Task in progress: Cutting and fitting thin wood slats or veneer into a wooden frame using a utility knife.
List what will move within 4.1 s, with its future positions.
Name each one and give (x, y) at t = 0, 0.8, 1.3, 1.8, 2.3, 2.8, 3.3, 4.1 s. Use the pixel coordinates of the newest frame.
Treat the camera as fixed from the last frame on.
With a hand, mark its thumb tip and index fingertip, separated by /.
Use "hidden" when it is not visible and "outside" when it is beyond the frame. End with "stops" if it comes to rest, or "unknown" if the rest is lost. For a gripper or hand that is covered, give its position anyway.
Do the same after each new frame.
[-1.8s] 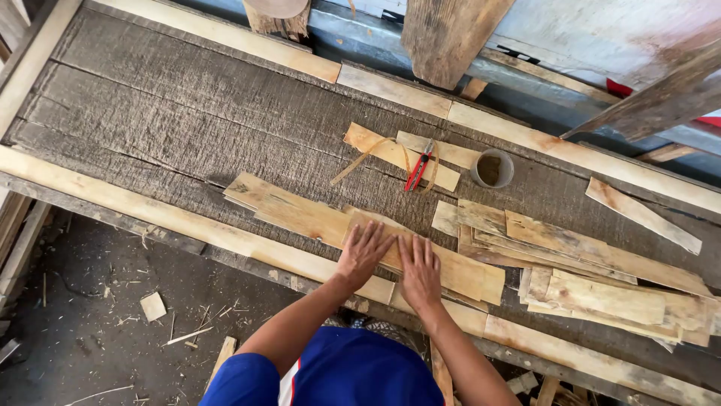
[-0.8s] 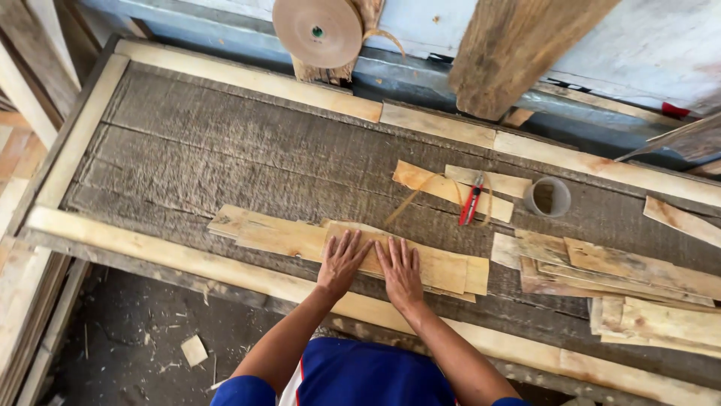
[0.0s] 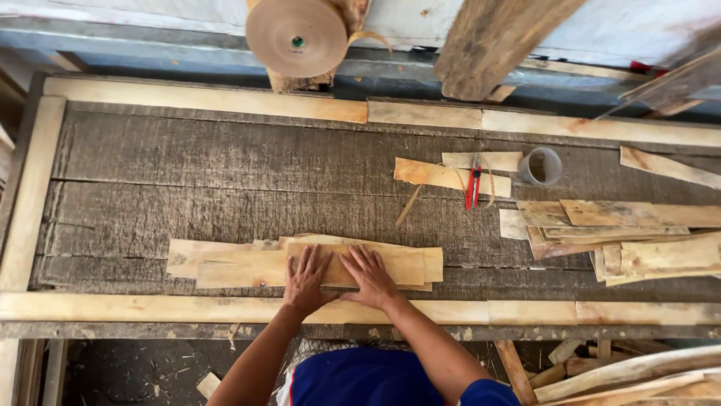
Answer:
red utility knife: (473, 185) (466, 178) (459, 183) (411, 211) (356, 219) (356, 195) (337, 239) (330, 245)
thin strip of brown paper tape: (435, 168) (430, 170) (414, 189) (444, 203) (404, 194) (381, 166) (402, 168) (402, 168)
short orange-tinted veneer slat: (356, 265) (344, 270) (344, 270) (344, 270) (344, 270) (344, 270) (331, 265) (301, 252)
long pale veneer slat with a knot: (304, 267) (273, 261) stops
left hand: (342, 297)/(329, 250) (406, 209)/(400, 200) (403, 200)/(400, 197) (371, 202)/(371, 199) (330, 198)/(333, 193) (285, 210)/(286, 199) (298, 249)/(295, 243) (236, 222)/(236, 215)
right hand: (339, 300)/(341, 253) (460, 187)/(465, 179) (456, 180)/(475, 169) (406, 199)/(411, 194) (346, 213)/(348, 190) (335, 189)/(344, 173) (320, 238)/(321, 227) (308, 253)/(322, 240)

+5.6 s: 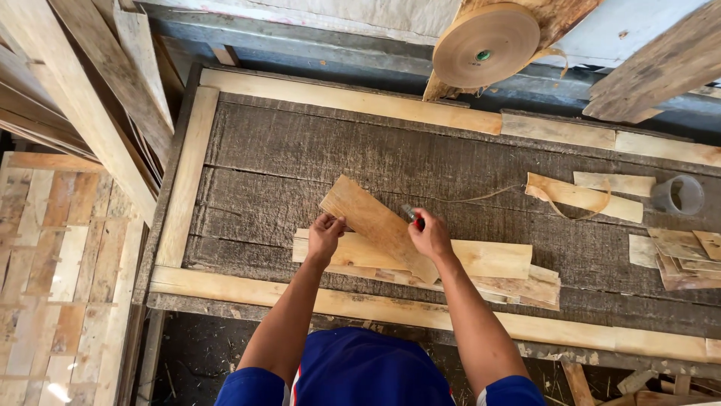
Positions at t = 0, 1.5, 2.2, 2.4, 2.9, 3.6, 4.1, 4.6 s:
red utility knife: (418, 221) (385, 192) (309, 128) (273, 117) (230, 94) (253, 112) (269, 124) (272, 125)
short orange-tinted veneer slat: (377, 227) (325, 184) (305, 156) (313, 162) (317, 166) (318, 166) (318, 163) (316, 159)
left hand: (343, 217)/(342, 220) (276, 183)/(275, 182) (243, 124)/(235, 109) (236, 118)/(222, 102) (227, 115)/(212, 100) (227, 116)/(214, 102) (229, 117)/(215, 105) (227, 123)/(217, 113)
right hand: (412, 227)/(414, 216) (376, 188)/(381, 183) (297, 129)/(309, 119) (268, 124)/(277, 112) (236, 107)/(230, 88) (242, 108)/(230, 88) (257, 139)/(271, 111) (263, 151)/(279, 111)

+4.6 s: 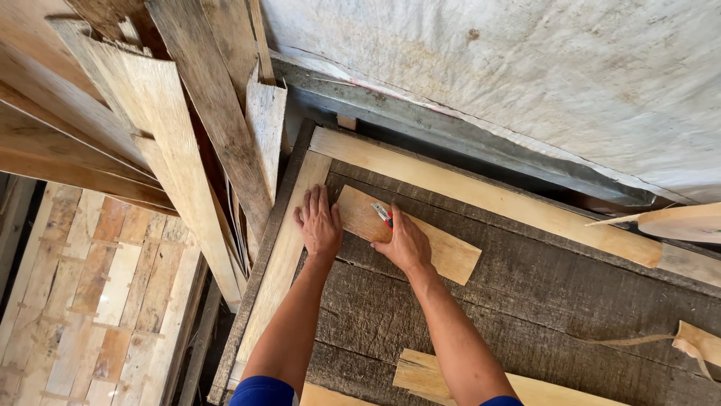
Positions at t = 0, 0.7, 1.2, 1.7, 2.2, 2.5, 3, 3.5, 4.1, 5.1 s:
red utility knife: (388, 219) (376, 186) (381, 191) (452, 227) (458, 232) (457, 233) (458, 232) (460, 231) (480, 288) (495, 400)
short orange-tinted veneer slat: (408, 235) (401, 203) stops
left hand: (334, 204)/(321, 186) (341, 207)/(330, 186) (347, 209)/(331, 187) (347, 210)/(332, 189) (348, 211)/(334, 190) (348, 212)/(333, 189) (348, 210)/(334, 188) (348, 207)/(333, 186) (371, 260)/(360, 236) outside/(455, 374)
right hand: (372, 248)/(398, 202) (368, 218)/(387, 174) (368, 216)/(388, 175) (443, 231)/(459, 218) (450, 232)/(471, 221) (449, 233)/(470, 222) (448, 231)/(469, 220) (449, 230)/(470, 218) (473, 283)/(488, 272) outside/(506, 384)

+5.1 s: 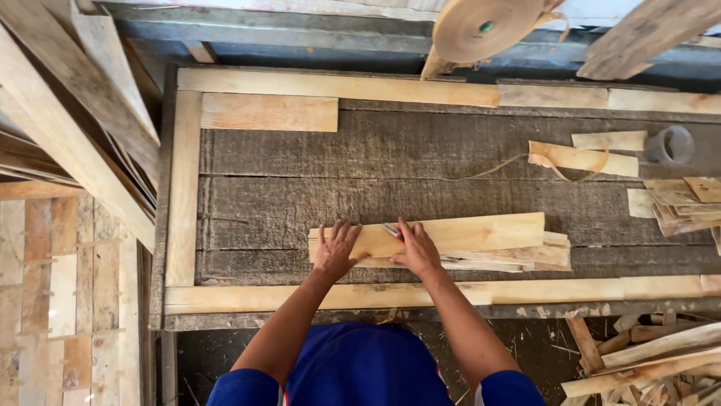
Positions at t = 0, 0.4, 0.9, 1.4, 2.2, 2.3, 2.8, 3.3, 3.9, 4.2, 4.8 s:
red utility knife: (398, 235) (399, 227) (398, 220) (384, 200) (428, 142) (435, 143) (412, 212) (382, 208) (379, 216) (394, 201) (417, 164)
long pale veneer slat with a knot: (428, 237) (426, 234) (428, 224) (406, 216) (401, 147) (410, 145) (373, 192) (345, 182) (353, 177) (373, 172) (415, 160)
left hand: (361, 259)/(359, 224) (353, 252)/(348, 215) (359, 250)/(365, 232) (363, 234)/(358, 230) (379, 219)/(378, 222) (373, 214)/(358, 200) (338, 228)/(324, 187) (305, 209)/(303, 168) (313, 201)/(315, 160) (324, 188)/(335, 151) (377, 179)/(377, 140)
right hand: (391, 261)/(402, 218) (394, 250)/(402, 214) (393, 246)/(398, 204) (369, 221)/(389, 184) (415, 131)/(415, 147) (422, 131)/(420, 144) (406, 192)/(401, 199) (374, 206)/(376, 204) (370, 212)/(376, 206) (385, 202)/(390, 191) (406, 180)/(417, 140)

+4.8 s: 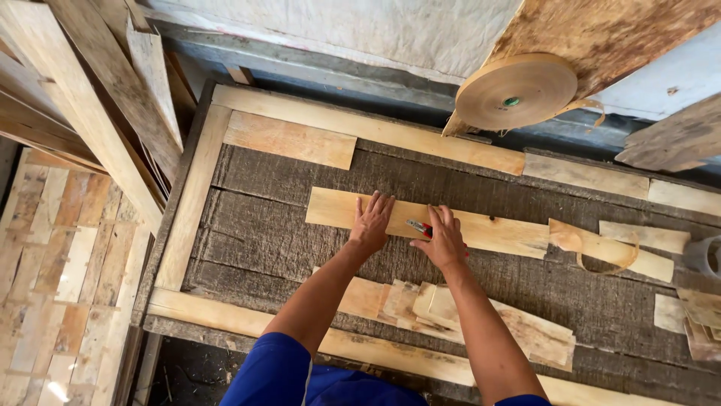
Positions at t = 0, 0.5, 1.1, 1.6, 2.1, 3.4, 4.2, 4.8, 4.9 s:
red utility knife: (426, 230) (430, 204) (452, 192) (461, 191) (467, 191) (457, 205) (433, 205) (423, 189) (423, 189)
long pale veneer slat with a knot: (428, 222) (433, 195) (458, 185) (468, 186) (470, 184) (470, 187) (473, 192) stops
left hand: (383, 233)/(391, 195) (387, 213)/(392, 170) (400, 196)/(416, 170) (400, 198)/(424, 174) (401, 201)/(407, 177) (382, 194)/(378, 171) (388, 201)/(403, 179) (397, 192)/(403, 174) (399, 190)/(401, 169)
right hand: (411, 244)/(431, 205) (420, 218)/(432, 174) (443, 204)/(456, 164) (452, 204)/(464, 164) (456, 207)/(469, 167) (446, 204)/(457, 203) (424, 205)/(432, 197) (418, 202)/(434, 178) (418, 202)/(433, 177)

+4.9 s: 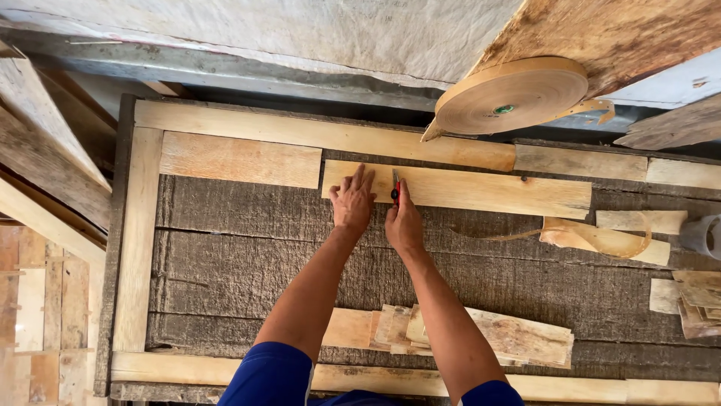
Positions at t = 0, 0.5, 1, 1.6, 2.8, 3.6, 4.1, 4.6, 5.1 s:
red utility knife: (397, 193) (386, 188) (387, 187) (416, 202) (386, 244) (434, 232) (399, 232) (409, 232) (396, 226)
long pale veneer slat with a knot: (456, 189) (455, 190) (456, 189) (451, 191) (309, 227) (295, 229) stops
left hand: (371, 195)/(371, 170) (373, 196)/(371, 171) (375, 195)/(374, 170) (400, 205)/(395, 170) (285, 254)/(279, 219) (352, 248)/(373, 224) (370, 240)/(373, 225) (369, 240)/(380, 213) (369, 240)/(380, 213)
right hand: (394, 208)/(407, 178) (384, 205)/(397, 175) (385, 203)/(399, 173) (412, 217)/(428, 191) (384, 255)/(397, 230) (427, 241)/(445, 222) (398, 250)/(409, 222) (408, 248)/(420, 219) (398, 245)/(403, 213)

